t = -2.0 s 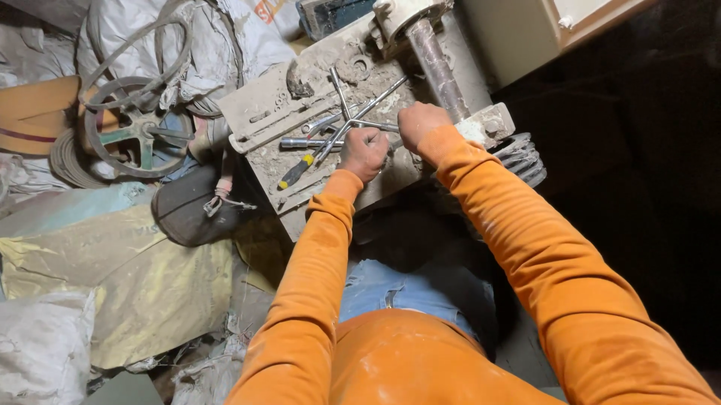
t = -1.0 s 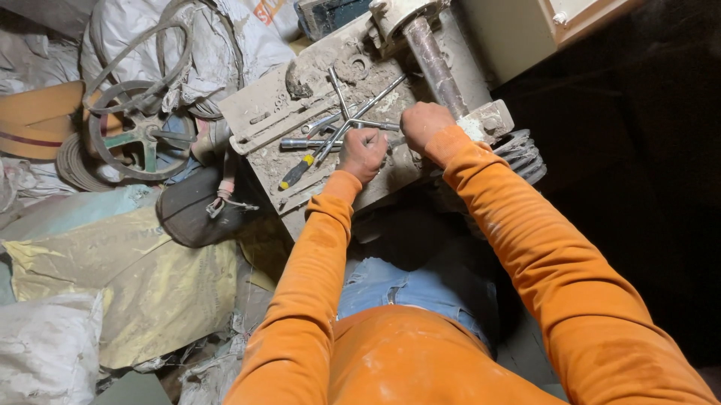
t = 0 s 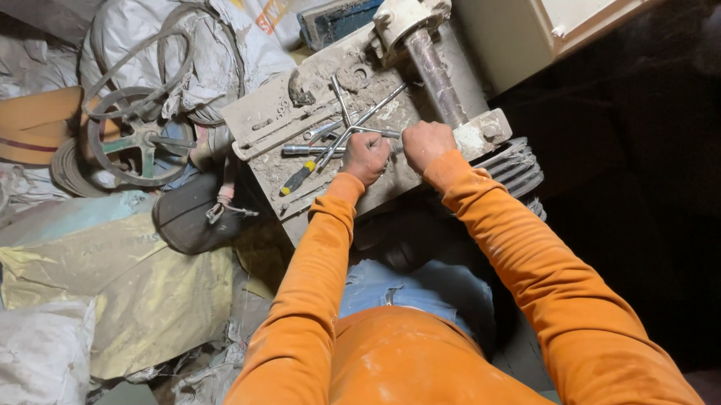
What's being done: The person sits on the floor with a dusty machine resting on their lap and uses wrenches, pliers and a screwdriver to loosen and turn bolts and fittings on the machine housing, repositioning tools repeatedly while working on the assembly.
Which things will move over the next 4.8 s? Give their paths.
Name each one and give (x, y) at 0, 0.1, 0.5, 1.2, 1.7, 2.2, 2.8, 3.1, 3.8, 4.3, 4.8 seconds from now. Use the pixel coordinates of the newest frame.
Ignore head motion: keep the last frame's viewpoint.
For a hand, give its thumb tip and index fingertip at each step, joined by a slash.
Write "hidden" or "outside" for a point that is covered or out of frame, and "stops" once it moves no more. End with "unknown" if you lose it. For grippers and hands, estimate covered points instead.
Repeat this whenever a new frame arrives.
right hand: (414, 145)/(416, 148) (415, 147)/(417, 148) (414, 152)/(414, 153) (412, 144)/(414, 148) (418, 147)/(419, 149) (417, 149)/(418, 150) (417, 151)/(418, 152) (415, 156)/(417, 161) (420, 154)/(422, 158) (416, 152)/(418, 157) (406, 179)/(407, 184)

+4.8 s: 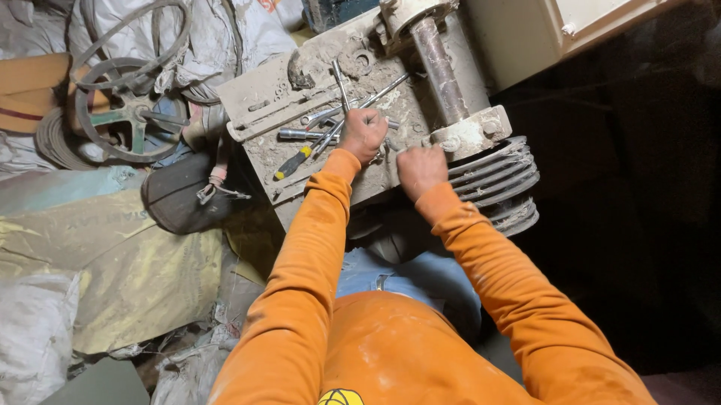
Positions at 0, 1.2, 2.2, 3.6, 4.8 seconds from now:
green-handled adjustable wrench: (371, 125) (372, 165) (374, 163) (370, 134) (382, 159)
steel ring spanner: (394, 147) (402, 100) (406, 106) (406, 106) (398, 112)
left hand: (386, 118)/(369, 133) (377, 154)/(379, 157) (392, 176)/(386, 186) (384, 136)/(374, 135) (406, 162)/(399, 169)
right hand: (405, 164)/(406, 170) (407, 135)/(407, 130) (382, 136)/(403, 141) (399, 122)/(411, 118) (396, 119)/(409, 114)

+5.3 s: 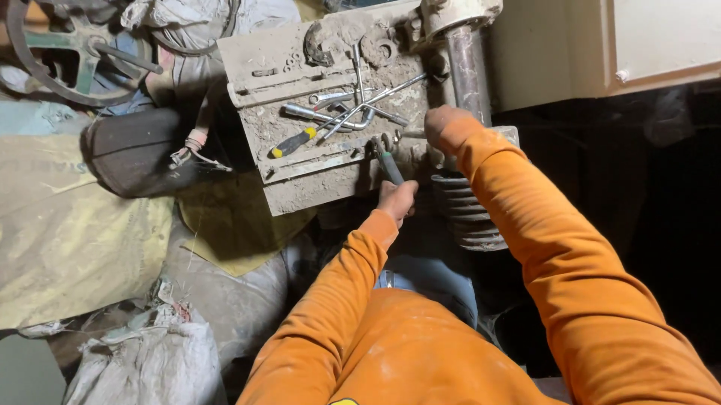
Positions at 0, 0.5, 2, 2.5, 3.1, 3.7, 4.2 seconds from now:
green-handled adjustable wrench: (391, 169) (393, 168) (379, 176) (379, 169) (377, 165) (384, 167) (387, 166)
steel ring spanner: (418, 134) (416, 131) (375, 165) (373, 161) (406, 156) (411, 143) (409, 142)
left hand: (414, 183)/(406, 188) (417, 184)/(407, 188) (396, 194)/(391, 198) (395, 188)/(391, 193) (394, 186)/(390, 191) (403, 186)/(398, 190) (405, 185)/(401, 191)
right hand: (439, 142)/(438, 137) (434, 124)/(440, 121) (394, 184)/(381, 187) (389, 178)/(384, 180) (414, 177)/(412, 177) (427, 148)/(428, 147) (425, 141)/(429, 143)

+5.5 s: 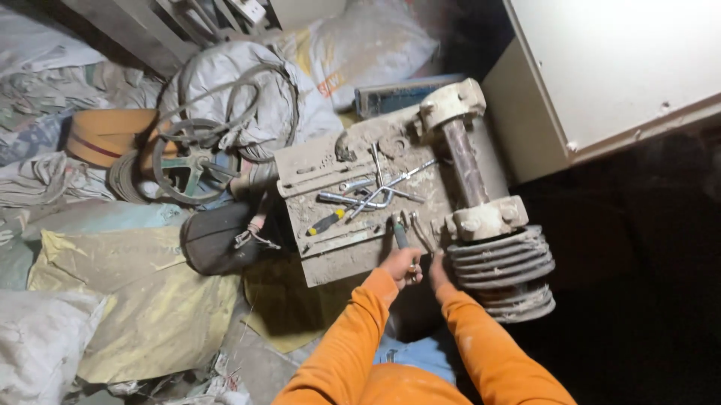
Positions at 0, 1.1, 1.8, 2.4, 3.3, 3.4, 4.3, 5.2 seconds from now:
green-handled adjustable wrench: (401, 237) (415, 243) (414, 242) (413, 242) (413, 240) (412, 239) (413, 246) (408, 237)
steel ring spanner: (425, 234) (450, 219) (435, 216) (435, 218) (432, 220) (432, 220) (443, 262) (436, 232)
left hand: (420, 255)/(417, 260) (440, 256)/(436, 263) (436, 258)/(433, 265) (435, 259)/(432, 266) (434, 256)/(429, 261) (434, 255)/(430, 261) (419, 228)/(416, 238) (423, 249)/(420, 253)
right hand: (440, 249)/(423, 252) (462, 219)/(465, 216) (449, 208)/(454, 210) (450, 210)/(457, 212) (447, 219)/(450, 220) (446, 221)/(450, 221) (453, 285)/(451, 290) (445, 259)/(444, 259)

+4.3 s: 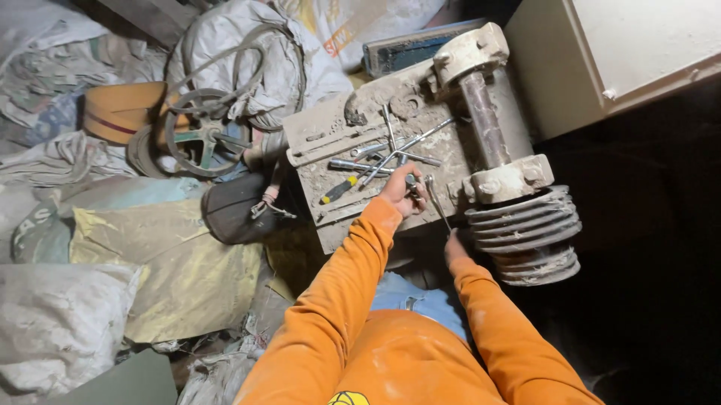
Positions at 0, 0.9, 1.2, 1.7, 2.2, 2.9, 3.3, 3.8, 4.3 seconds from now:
steel ring spanner: (439, 206) (433, 171) (433, 160) (430, 155) (429, 156) (429, 191) (428, 157) stops
left hand: (416, 167)/(414, 177) (421, 188)/(418, 193) (425, 188)/(421, 194) (426, 189)/(424, 197) (427, 188)/(426, 195) (420, 181)/(420, 192) (421, 189)/(421, 197) stops
right hand: (451, 227)/(448, 232) (443, 198)/(442, 198) (449, 163)/(450, 166) (447, 151)/(450, 151) (443, 158)/(445, 159) (441, 214)/(441, 211) (446, 156)/(447, 158) stops

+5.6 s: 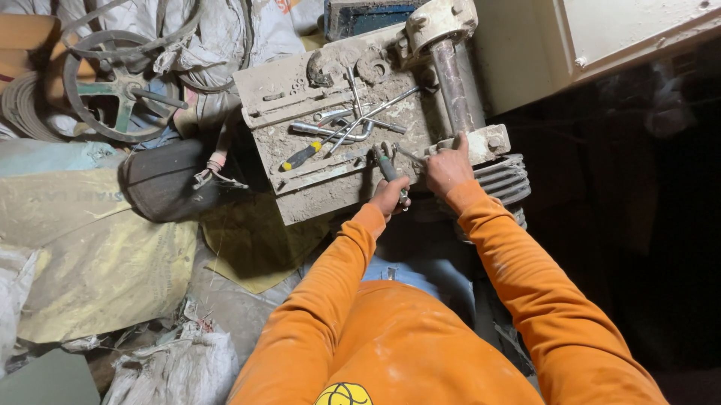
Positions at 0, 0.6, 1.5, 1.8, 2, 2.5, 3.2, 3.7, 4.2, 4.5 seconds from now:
steel ring spanner: (413, 158) (408, 169) (416, 131) (411, 128) (411, 124) (400, 121) (398, 121) (405, 118) stops
right hand: (435, 169)/(439, 172) (418, 189)/(418, 180) (427, 120)/(438, 110) (418, 120)/(426, 107) (415, 115)/(422, 108) (401, 107)/(411, 105) (401, 104)/(409, 102) (409, 99)/(417, 98) stops

